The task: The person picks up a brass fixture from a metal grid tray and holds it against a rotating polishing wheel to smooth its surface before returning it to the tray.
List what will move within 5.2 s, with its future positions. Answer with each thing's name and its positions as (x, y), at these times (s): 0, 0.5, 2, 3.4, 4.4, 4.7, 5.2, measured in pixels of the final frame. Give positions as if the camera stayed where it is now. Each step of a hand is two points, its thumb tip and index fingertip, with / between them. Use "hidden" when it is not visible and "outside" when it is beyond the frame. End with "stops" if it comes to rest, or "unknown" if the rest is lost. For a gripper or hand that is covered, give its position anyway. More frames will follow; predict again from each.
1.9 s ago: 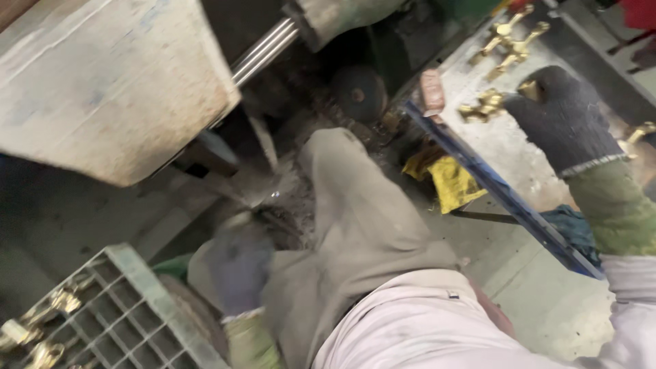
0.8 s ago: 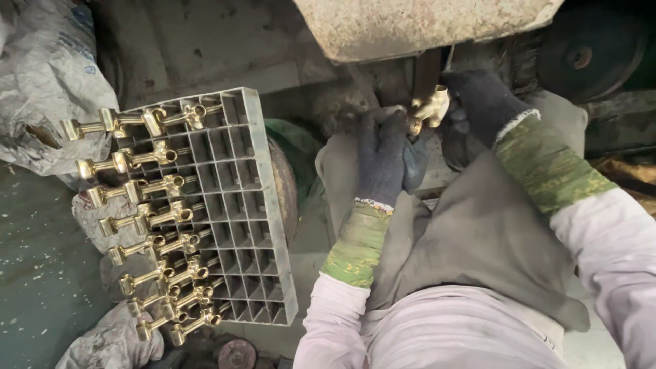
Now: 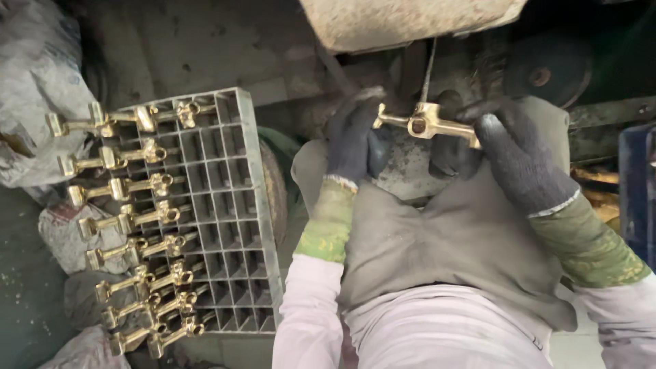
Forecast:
brass faucet fixture: (423, 123) (400, 113) (436, 187) (428, 114) (396, 106) (400, 129) (405, 112)
left hand: (371, 109)/(377, 100) (365, 102)/(376, 110) (389, 174)/(389, 157) (372, 105)/(375, 95) (350, 95)/(354, 93) (352, 107)/(356, 103) (388, 63)/(386, 60)
right hand: (481, 116)/(465, 113) (437, 110)/(444, 76) (472, 126)/(442, 135) (489, 99)/(485, 102) (434, 101)/(440, 86) (436, 135)/(444, 99) (402, 158)/(398, 144)

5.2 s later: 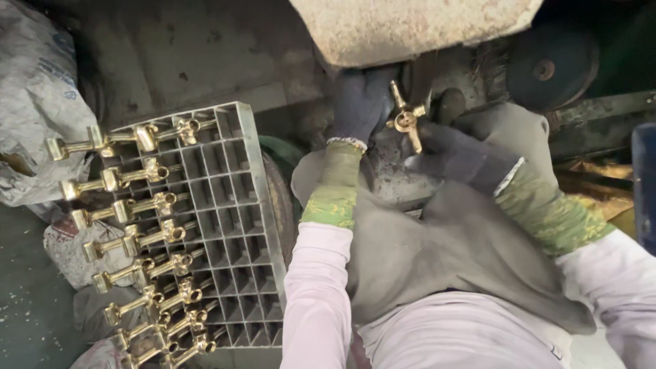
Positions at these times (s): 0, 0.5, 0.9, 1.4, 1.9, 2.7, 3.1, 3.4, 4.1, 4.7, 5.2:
brass faucet fixture: (406, 119) (397, 116) (428, 135) (434, 111) (452, 138) (403, 120) (404, 116) (411, 128) (433, 112) (429, 149) (406, 117)
left hand: (387, 69)/(384, 66) (384, 95)/(387, 83) (402, 167)/(399, 149) (451, 145)/(442, 152) (462, 192)/(439, 183) (389, 72)/(384, 78) (390, 94)/(388, 92) (369, 118)/(374, 120) (452, 141)/(445, 147) (396, 134)/(391, 117) (391, 84)/(390, 83)
right hand: (404, 167)/(400, 152) (399, 135)/(399, 149) (469, 95)/(464, 83) (441, 81)/(439, 66) (453, 119)/(442, 118) (405, 165)/(392, 143) (402, 134)/(403, 148) (453, 131)/(453, 139) (438, 72)/(434, 56) (451, 151)/(441, 138) (408, 154)/(404, 150)

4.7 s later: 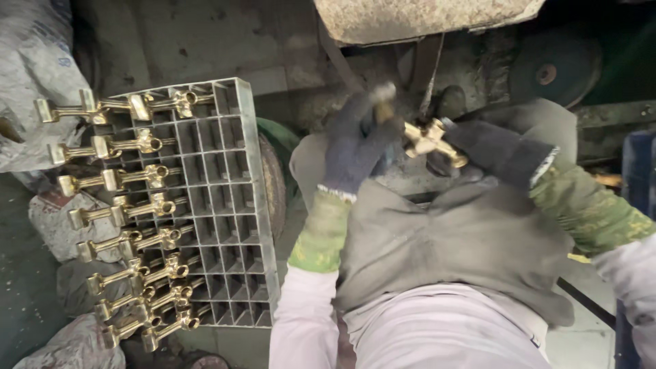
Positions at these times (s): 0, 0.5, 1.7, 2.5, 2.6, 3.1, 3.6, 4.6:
brass faucet fixture: (425, 138) (406, 107) (431, 101) (455, 171) (442, 170) (409, 109) (404, 104) (434, 102)
left hand: (394, 119)/(390, 102) (394, 73)/(393, 72) (435, 128)/(431, 136) (427, 144)/(411, 128) (429, 120)/(413, 107) (397, 60)/(394, 71) (387, 72)/(384, 72) (437, 119)/(431, 130)
right hand: (448, 143)/(439, 129) (404, 141)/(400, 138) (436, 72)/(432, 56) (470, 138)/(472, 116) (459, 141)/(455, 120) (407, 153)/(394, 134) (414, 116)/(410, 131) (441, 77)/(440, 51)

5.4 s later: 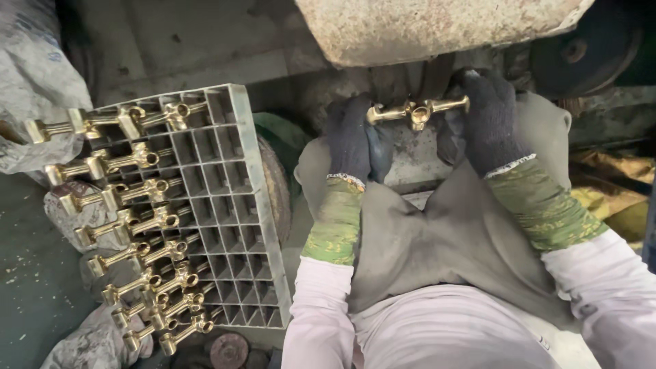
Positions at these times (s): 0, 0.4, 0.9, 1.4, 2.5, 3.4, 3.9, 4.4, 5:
brass faucet fixture: (418, 112) (421, 116) (421, 150) (472, 204) (442, 104) (464, 100) (469, 98) (479, 108) (464, 155)
left hand: (361, 104)/(365, 106) (363, 107)/(368, 114) (330, 148)/(340, 141) (332, 174)/(312, 150) (372, 88)/(383, 85) (393, 102)/(392, 83) (388, 87)/(403, 90) (394, 94)/(415, 106) (424, 162)/(404, 131)
right hand: (462, 110)/(466, 83) (469, 82)/(453, 89) (490, 137)/(481, 121) (556, 214)/(534, 186) (478, 86)/(480, 88) (504, 83)/(516, 86) (502, 80)/(486, 81) (532, 127)/(508, 108) (508, 131)/(496, 136)

